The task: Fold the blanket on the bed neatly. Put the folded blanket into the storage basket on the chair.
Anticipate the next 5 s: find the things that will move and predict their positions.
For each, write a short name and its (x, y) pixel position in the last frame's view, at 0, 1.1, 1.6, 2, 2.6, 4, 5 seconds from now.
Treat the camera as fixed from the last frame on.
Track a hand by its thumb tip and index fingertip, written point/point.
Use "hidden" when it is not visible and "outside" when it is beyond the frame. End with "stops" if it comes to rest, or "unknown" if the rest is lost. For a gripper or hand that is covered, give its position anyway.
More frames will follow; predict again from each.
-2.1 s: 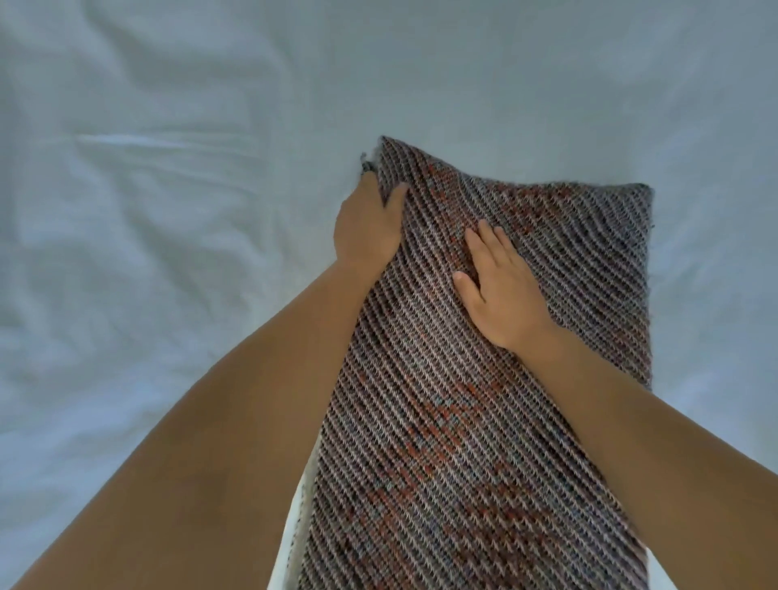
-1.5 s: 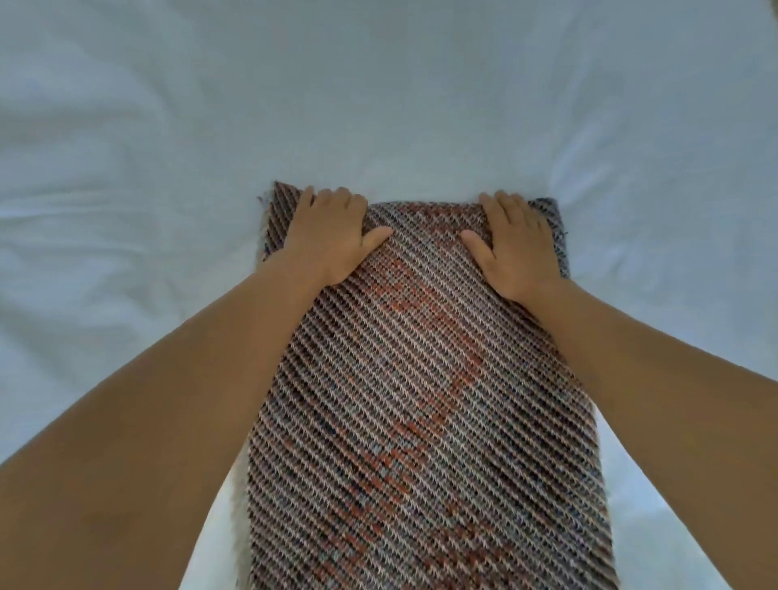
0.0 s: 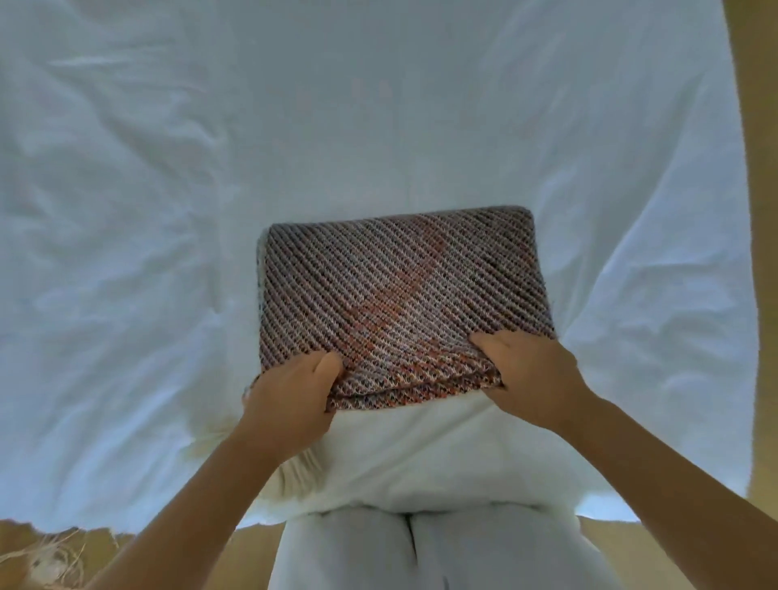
folded brown and orange knit blanket: (404, 307) (401, 299) (404, 300) (398, 310) outside outside outside
left hand: (316, 426)/(328, 392) (340, 272)/(299, 242) (364, 333)/(285, 320) (328, 311)/(299, 307) (534, 542)/(500, 472) outside outside
right hand: (487, 399)/(480, 351) (435, 252)/(460, 218) (450, 311)/(486, 269) (456, 302)/(497, 294) outside outside outside

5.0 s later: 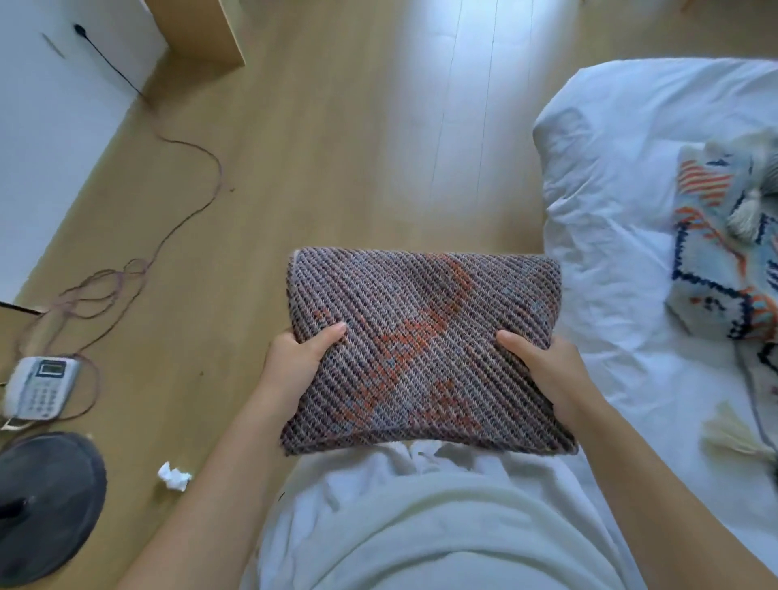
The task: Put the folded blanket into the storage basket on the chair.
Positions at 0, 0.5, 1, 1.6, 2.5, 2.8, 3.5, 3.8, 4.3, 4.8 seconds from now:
folded brown and orange knit blanket: (425, 348) (476, 129) outside outside outside outside outside outside outside outside
left hand: (345, 319)/(329, 326) (421, 115)/(405, 135) outside outside outside outside outside outside outside outside
right hand: (495, 330)/(506, 329) (527, 131)/(534, 143) outside outside outside outside outside outside outside outside

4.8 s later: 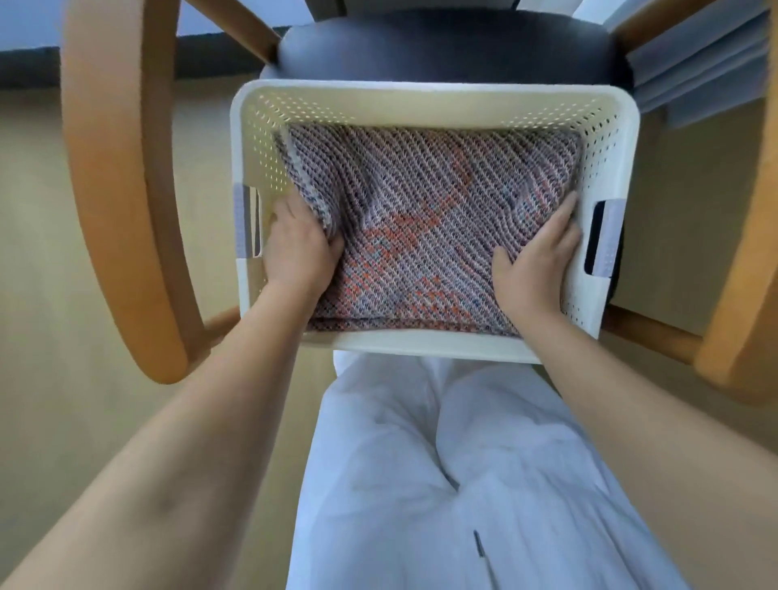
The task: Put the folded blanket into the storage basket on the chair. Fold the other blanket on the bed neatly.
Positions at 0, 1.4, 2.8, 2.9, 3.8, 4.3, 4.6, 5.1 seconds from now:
folded brown and orange knit blanket: (425, 228) (401, 291) hidden hidden hidden hidden hidden hidden
left hand: (337, 231)/(291, 190) (380, 497)/(397, 453) outside outside outside outside outside outside
right hand: (500, 245)/(571, 196) outside/(484, 577) outside outside outside outside outside outside

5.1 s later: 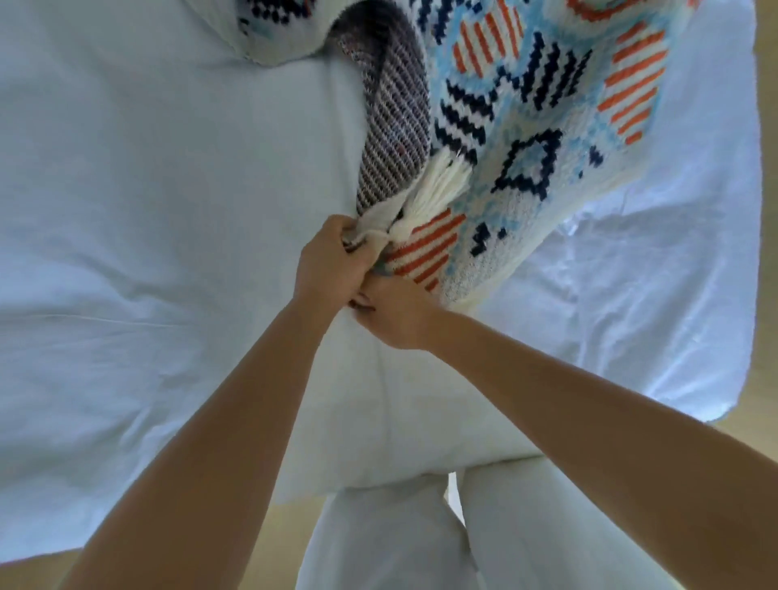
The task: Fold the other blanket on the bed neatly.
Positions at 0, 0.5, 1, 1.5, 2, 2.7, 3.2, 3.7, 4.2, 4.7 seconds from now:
cream geometric patterned blanket with tassels: (486, 103) (406, 162) (385, 175) (411, 147) (356, 179) (352, 169) (376, 189) (401, 203) (436, 237) (344, 224)
left hand: (377, 237)/(359, 220) (184, 434)/(168, 390) (248, 449)/(219, 440) (390, 444)/(357, 418) (591, 293)/(615, 238) (660, 283)/(625, 232) (717, 308)/(697, 294) (731, 360)/(711, 332) (740, 365)/(728, 335) (769, 276)/(726, 278)
right hand: (357, 302)/(353, 297) (263, 435)/(230, 412) (334, 405)/(327, 393) (447, 334)/(448, 325) (634, 228)/(678, 200) (696, 217)/(684, 232) (728, 286)/(719, 293) (762, 314)/outside (716, 362)/(694, 357) outside

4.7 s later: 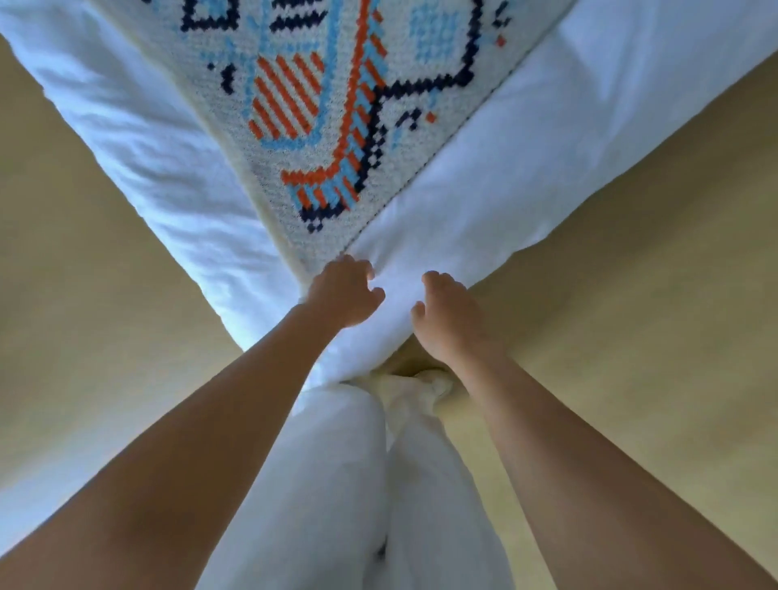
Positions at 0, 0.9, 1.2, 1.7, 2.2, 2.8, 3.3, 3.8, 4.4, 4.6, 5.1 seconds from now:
cream geometric patterned blanket with tassels: (328, 85) (328, 85) outside outside outside outside outside outside outside outside outside
left hand: (379, 287)/(371, 271) outside outside outside outside outside outside outside outside outside outside
right hand: (420, 294)/(424, 282) outside outside outside outside outside outside outside outside outside outside

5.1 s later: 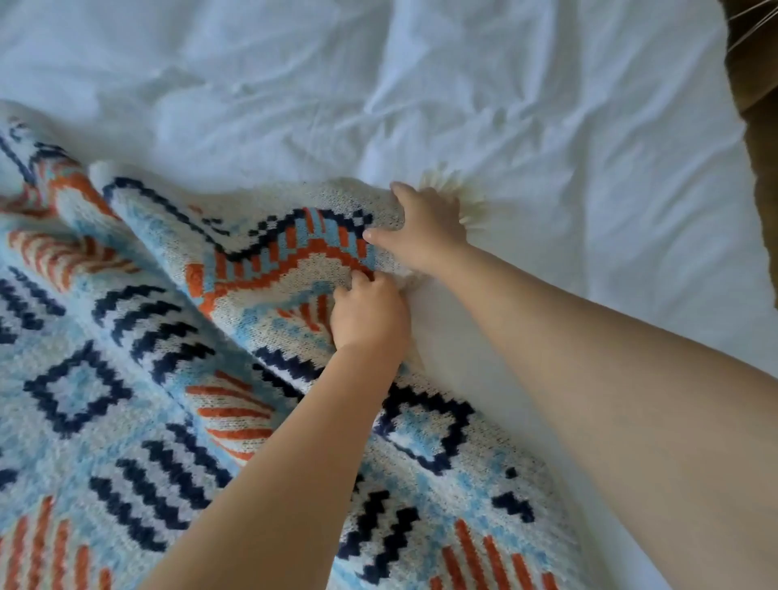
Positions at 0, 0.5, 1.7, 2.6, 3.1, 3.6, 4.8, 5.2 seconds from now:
cream geometric patterned blanket with tassels: (207, 401) (343, 301) (279, 393) (38, 479) outside outside outside outside
left hand: (387, 286)/(375, 272) (623, 248)/(595, 209) outside outside outside outside outside outside
right hand: (371, 227)/(391, 196) (663, 99)/(666, 99) outside outside outside outside outside outside

